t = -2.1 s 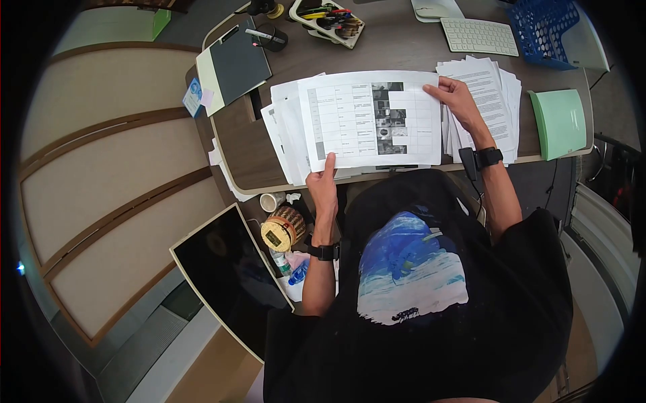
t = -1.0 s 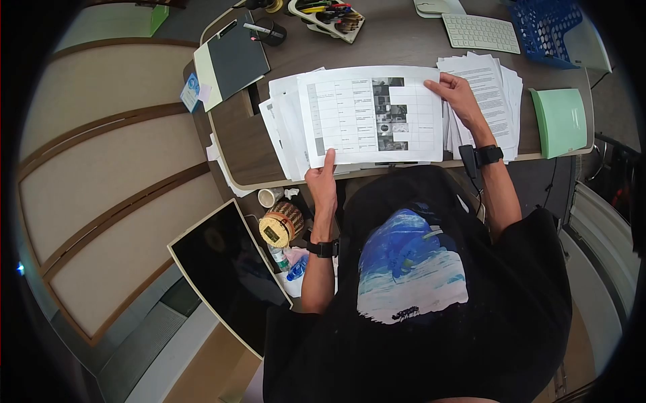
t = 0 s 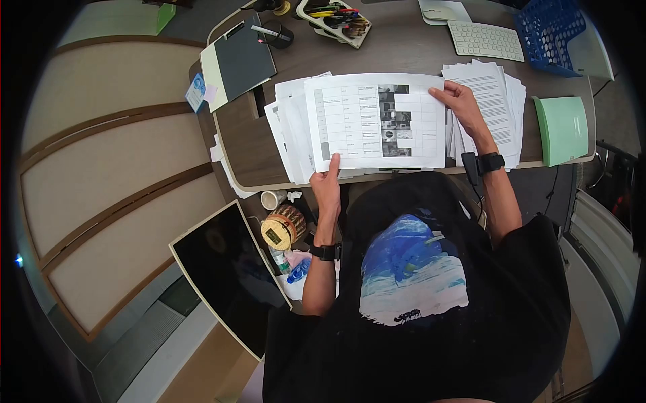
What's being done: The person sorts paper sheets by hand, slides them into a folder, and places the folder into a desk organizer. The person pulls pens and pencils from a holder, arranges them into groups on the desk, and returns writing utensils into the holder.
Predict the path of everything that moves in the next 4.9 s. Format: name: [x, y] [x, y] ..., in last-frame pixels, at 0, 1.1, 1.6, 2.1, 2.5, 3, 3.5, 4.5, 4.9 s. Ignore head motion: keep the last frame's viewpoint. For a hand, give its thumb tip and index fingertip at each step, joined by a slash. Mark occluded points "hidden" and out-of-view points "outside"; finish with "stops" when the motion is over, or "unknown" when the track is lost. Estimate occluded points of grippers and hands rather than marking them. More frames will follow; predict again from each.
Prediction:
right hand: [432, 92]/[430, 95] [432, 92]/[430, 93] [432, 92]/[431, 96] [431, 93]/[429, 94] [431, 93]/[429, 94] [431, 93]/[430, 95] [442, 84]/[434, 95] [431, 129]/[437, 128] [431, 129]/[436, 128]

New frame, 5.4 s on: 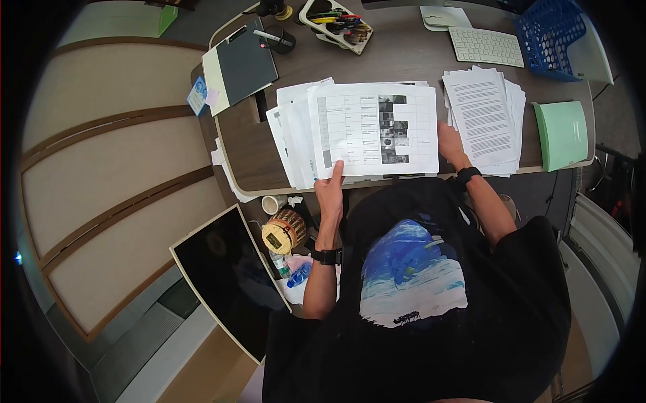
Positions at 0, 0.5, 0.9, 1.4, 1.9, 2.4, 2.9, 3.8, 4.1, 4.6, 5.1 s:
sheet with table and grayscale photo grid: [373, 129] [374, 129] [374, 130] [374, 130] [374, 129] [374, 129] [374, 129] [341, 142] [321, 141] [312, 136] [298, 132]
sheet with dark phone screenshot: hidden [405, 83] [405, 81] [405, 81] [406, 81] [406, 81] [407, 81] [406, 124] [405, 125] [408, 121] [407, 109]

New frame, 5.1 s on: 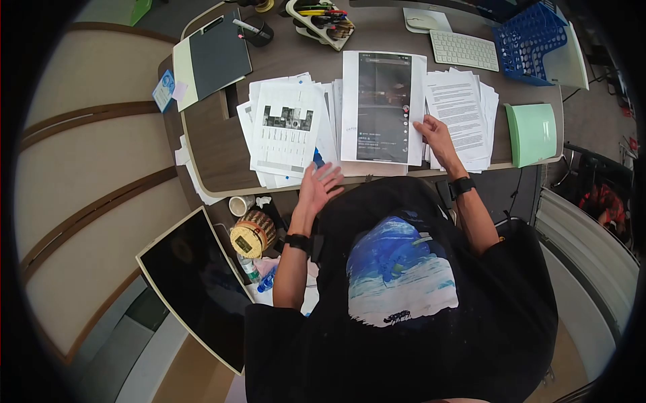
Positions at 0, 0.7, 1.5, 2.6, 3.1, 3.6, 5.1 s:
sheet with dark phone screenshot: [384, 107] [302, 124] [288, 89] [288, 89] [288, 89] hidden hidden
sheet with colored drawing of trees: hidden [372, 126] [374, 128] [285, 137] [280, 140] hidden hidden
sheet with two pinkish document scans: hidden hidden hidden [379, 128] [374, 118] [288, 131] hidden
sheet with two gray document scans: hidden hidden hidden hidden [358, 172] [358, 172] [274, 139]
left hand: [308, 162]/[328, 163] [273, 158]/[273, 164] [282, 164]/[279, 164] [268, 169]/[252, 162] [283, 161]/[280, 155] [268, 165]/[265, 170] [260, 163]/[258, 169]
right hand: [415, 125]/[413, 123] [393, 139]/[410, 136] [403, 148]/[407, 148] [398, 154]/[408, 159] [402, 152]/[401, 159] [382, 150]/[400, 143] [386, 150]/[405, 143]

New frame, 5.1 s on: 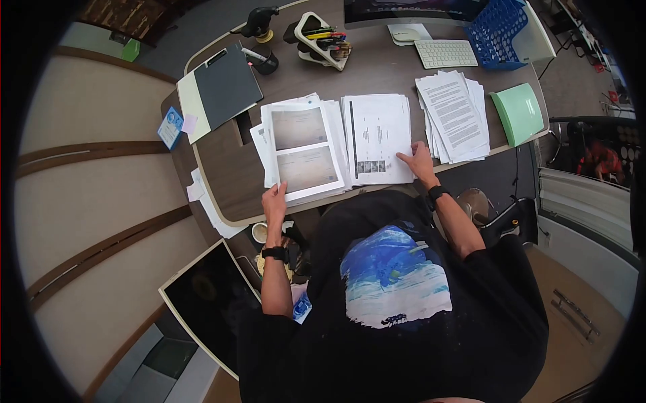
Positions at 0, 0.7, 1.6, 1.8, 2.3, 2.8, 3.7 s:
sheet with dark header and thumbnail column: [378, 139] [376, 139] [388, 110] [375, 108] [371, 130] stops
left hand: [285, 181]/[282, 189] [290, 190]/[276, 183] [358, 160]/[354, 156] [360, 141]/[356, 138] [341, 157]/[338, 153] [338, 155]/[334, 151] [335, 154]/[332, 151]
right hand: [398, 154]/[414, 144] [405, 158]/[413, 155] [404, 137]/[401, 131] [397, 144]/[391, 137] [413, 130]/[405, 122] stops

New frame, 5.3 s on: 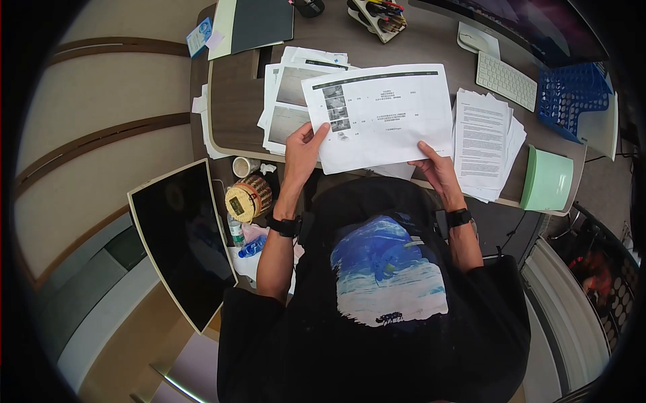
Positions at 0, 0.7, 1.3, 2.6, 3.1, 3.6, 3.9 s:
sheet with dark header and thumbnail column: [380, 115] [379, 114] [378, 113] [319, 102] [313, 90] hidden hidden
sheet with blue ring diagram: [397, 171] [397, 171] [397, 171] [415, 121] [362, 97] [332, 109] [331, 110]
left hand: [327, 125]/[329, 121] [327, 125]/[328, 121] [326, 125]/[328, 121] [310, 140]/[312, 145] [330, 119]/[327, 120] [299, 128]/[284, 120] [294, 134]/[283, 125]
right hand: [421, 144]/[417, 131] [420, 143]/[417, 130] [420, 141]/[417, 129] [435, 145]/[437, 145] [415, 138]/[419, 140] [422, 158]/[439, 160] [434, 160]/[442, 166]

